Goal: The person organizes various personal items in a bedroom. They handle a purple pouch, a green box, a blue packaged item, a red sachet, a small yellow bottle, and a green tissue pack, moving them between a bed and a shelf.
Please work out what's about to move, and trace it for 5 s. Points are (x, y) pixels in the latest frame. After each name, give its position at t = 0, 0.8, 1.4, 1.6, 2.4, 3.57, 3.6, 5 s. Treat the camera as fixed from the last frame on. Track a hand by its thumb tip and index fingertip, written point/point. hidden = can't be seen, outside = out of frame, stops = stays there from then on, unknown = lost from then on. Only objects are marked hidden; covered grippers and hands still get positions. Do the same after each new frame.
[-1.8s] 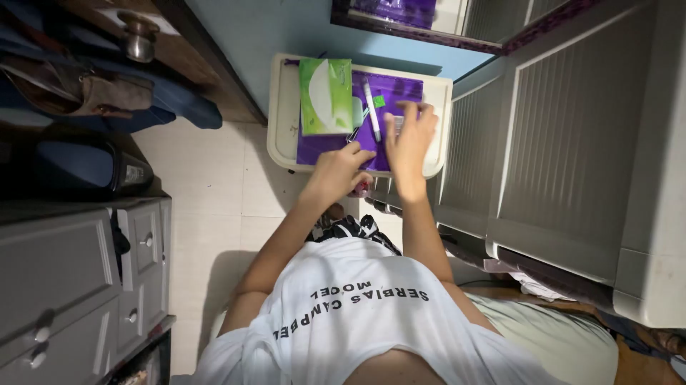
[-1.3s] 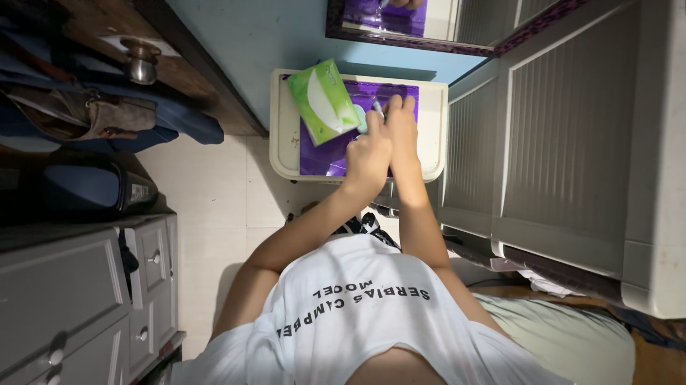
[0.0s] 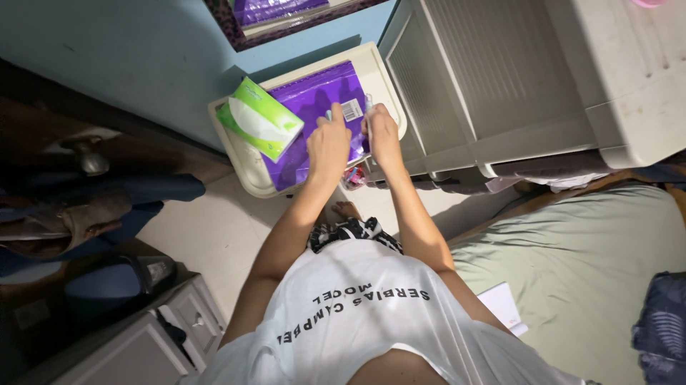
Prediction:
white pen: (369, 107) (495, 237) (678, 241) outside outside outside outside outside
mint green oblong case: (325, 118) (480, 204) (676, 213) outside outside outside outside outside
left hand: (346, 129)/(335, 111) (491, 237)/(497, 218) outside outside outside outside outside outside
right hand: (375, 112)/(367, 122) (509, 230)/(514, 221) outside outside outside outside outside outside

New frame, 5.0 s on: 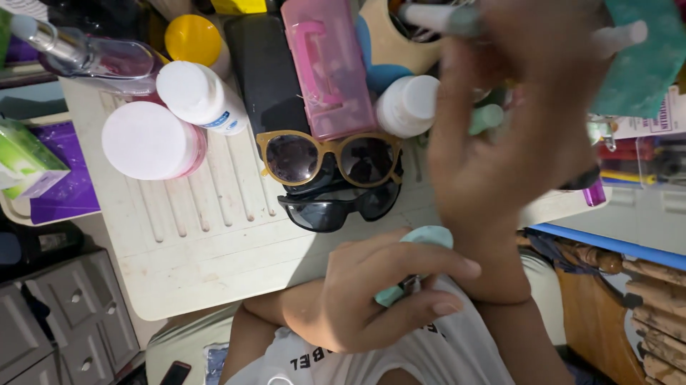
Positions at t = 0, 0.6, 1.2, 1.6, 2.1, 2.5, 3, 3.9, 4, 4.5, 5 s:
white pen: (445, 18) (417, 32) hidden hidden hidden hidden hidden hidden hidden hidden hidden
mint green oblong case: (427, 240) (397, 208) (420, 128) (398, 128) (386, 164) (398, 165) (390, 171) (398, 175) (398, 175) (398, 176) (432, 205)
nail clipper with teal handle: (397, 292) (404, 285) (431, 219) (423, 204) (472, 169) (509, 75) (470, 76) (448, 43) (435, 43) (437, 39) (439, 35)
crumpled white tissue: hidden hidden (428, 250) (420, 237) (409, 219) (413, 228) (410, 249) (416, 258) (416, 260) (415, 254) (420, 272)
left hand: (456, 306)/(459, 262) (425, 256)/(429, 219) (393, 136)/(427, 133) (371, 128)/(403, 143) (364, 158)/(380, 139) (376, 165)/(393, 145) (379, 194)/(390, 162) (392, 205)/(403, 179) (392, 204)/(402, 179) (387, 202)/(400, 172) (389, 199)/(406, 164)
right hand: (461, 67)/(481, 14) (416, 104)/(382, 54) (413, 111)/(431, 38) (491, 153)/(490, 110) (506, 159)/(538, 143) (528, 99)/(542, 76) (497, 82)/(504, 44) (484, 66)/(501, 46) (471, 69)/(483, 32) (453, 73)/(443, 42) (441, 181)/(442, 146)

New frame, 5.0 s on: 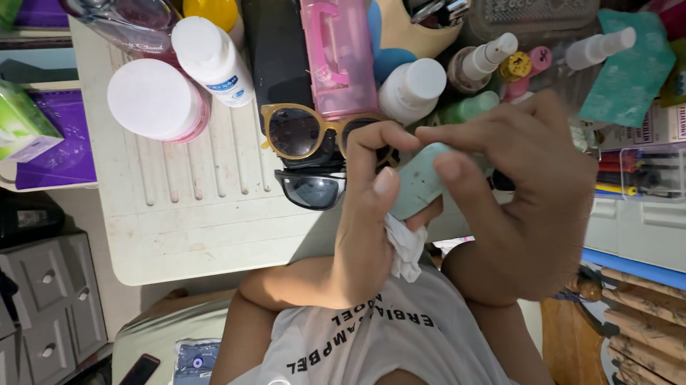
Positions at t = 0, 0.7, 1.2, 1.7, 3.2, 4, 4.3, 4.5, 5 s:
mint green oblong case: (422, 180) (435, 277) (424, 319) (528, 300) (590, 180) (577, 213) hidden hidden hidden
crumpled white tissue: (405, 246) (390, 306) (386, 315) hidden (533, 243) hidden hidden hidden (247, 327)
left hand: (382, 170)/(401, 143) (427, 300)/(382, 276) (412, 322)/(381, 329) (500, 302)/(503, 300) (557, 265)/(555, 250) (453, 292)/(447, 277) (358, 337)/(356, 320) (281, 342)/(285, 336) (259, 328)/(255, 322)
right hand: (432, 153)/(436, 121) (448, 302)/(486, 280) (424, 325)/(460, 328) (511, 303)/(524, 308) (565, 196)/(581, 193) (455, 302)/(463, 298) (369, 345)/(370, 339) (290, 368)/(286, 362) outside

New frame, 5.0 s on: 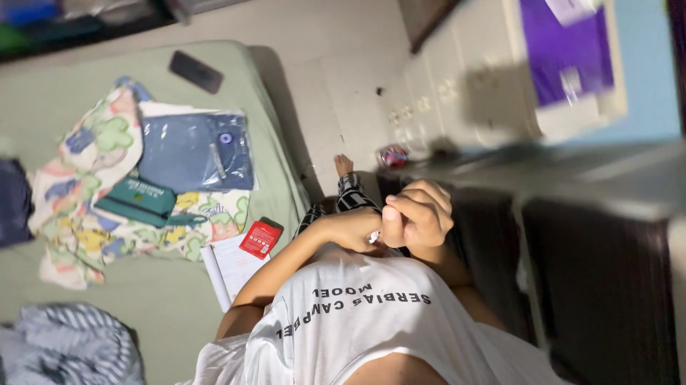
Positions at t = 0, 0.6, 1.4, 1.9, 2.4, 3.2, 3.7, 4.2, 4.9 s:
crumpled white tissue: (374, 236) (274, 121) (238, 163) (233, 177) (249, 181) (243, 173) (261, 180) (246, 217) hidden
blue garment in clear plastic with white sheet: (195, 152) (195, 152) (195, 152) (191, 154) (198, 152) (214, 136) (224, 139) (210, 158) (221, 151)
left hand: (381, 252)/(382, 244) (283, 114)/(279, 107) (211, 164)/(214, 161) (203, 176)/(211, 197) (222, 173)/(239, 182) (220, 154)/(220, 174) (242, 161)/(247, 164) (236, 192)/(240, 192) (213, 203)/(185, 194)
right hand: (390, 202)/(396, 195) (231, 107)/(230, 101) (209, 156)/(215, 151) (204, 135)/(208, 126) (191, 127)/(195, 113) (225, 120)/(224, 116) (226, 116)/(216, 106) (221, 119)/(202, 117) (151, 46)/(156, 103)

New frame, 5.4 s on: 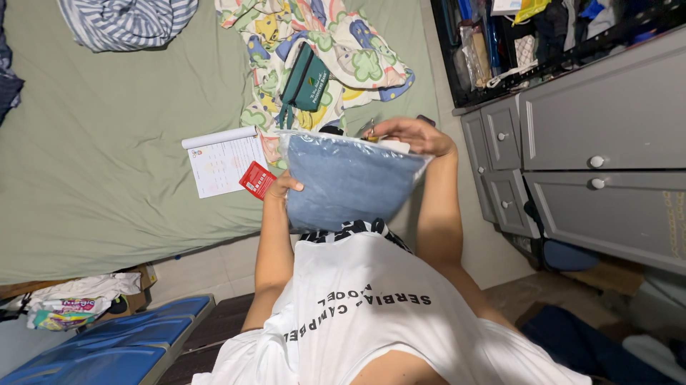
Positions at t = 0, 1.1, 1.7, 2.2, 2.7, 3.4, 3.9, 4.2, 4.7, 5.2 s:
blue garment in clear plastic with white sheet: (348, 180) (347, 180) (370, 174) (450, 220) (546, 318) outside outside outside outside outside
left hand: (298, 188)/(312, 157) (295, 188)/(302, 147) (335, 154)/(342, 154) (421, 190)/(421, 180) (502, 265)/(512, 256) (533, 339)/(527, 350) (523, 361)/(517, 375) (535, 378)/outside outside outside
right hand: (411, 150)/(377, 131) (414, 115)/(391, 130) (400, 193)/(406, 167) (483, 246)/(484, 244) (564, 365)/(578, 363) outside outside outside outside outside

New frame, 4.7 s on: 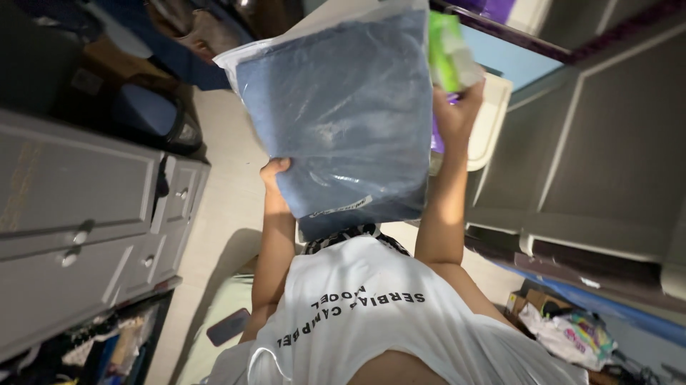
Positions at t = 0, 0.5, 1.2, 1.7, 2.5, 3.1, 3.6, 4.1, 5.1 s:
green tissue pack: (450, 53) (463, 93) (455, 95) (450, 91) (562, 219) outside outside outside hidden
crumpled white tissue: hidden hidden (393, 170) (369, 168) (469, 213) (679, 275) outside hidden hidden
blue garment in clear plastic with white sheet: (341, 123) (385, 104) (414, 95) (413, 93) (420, 91) stops
left hand: (284, 161)/(299, 135) (358, 133)/(377, 128) (406, 129)/(405, 130) (368, 125)/(384, 157) (490, 244)/(514, 144) outside outside outside outside
right hand: (430, 85)/(462, 56) (448, 130)/(490, 96) (434, 125)/(473, 95) (431, 121)/(467, 90) (551, 270)/(587, 243) outside outside outside outside

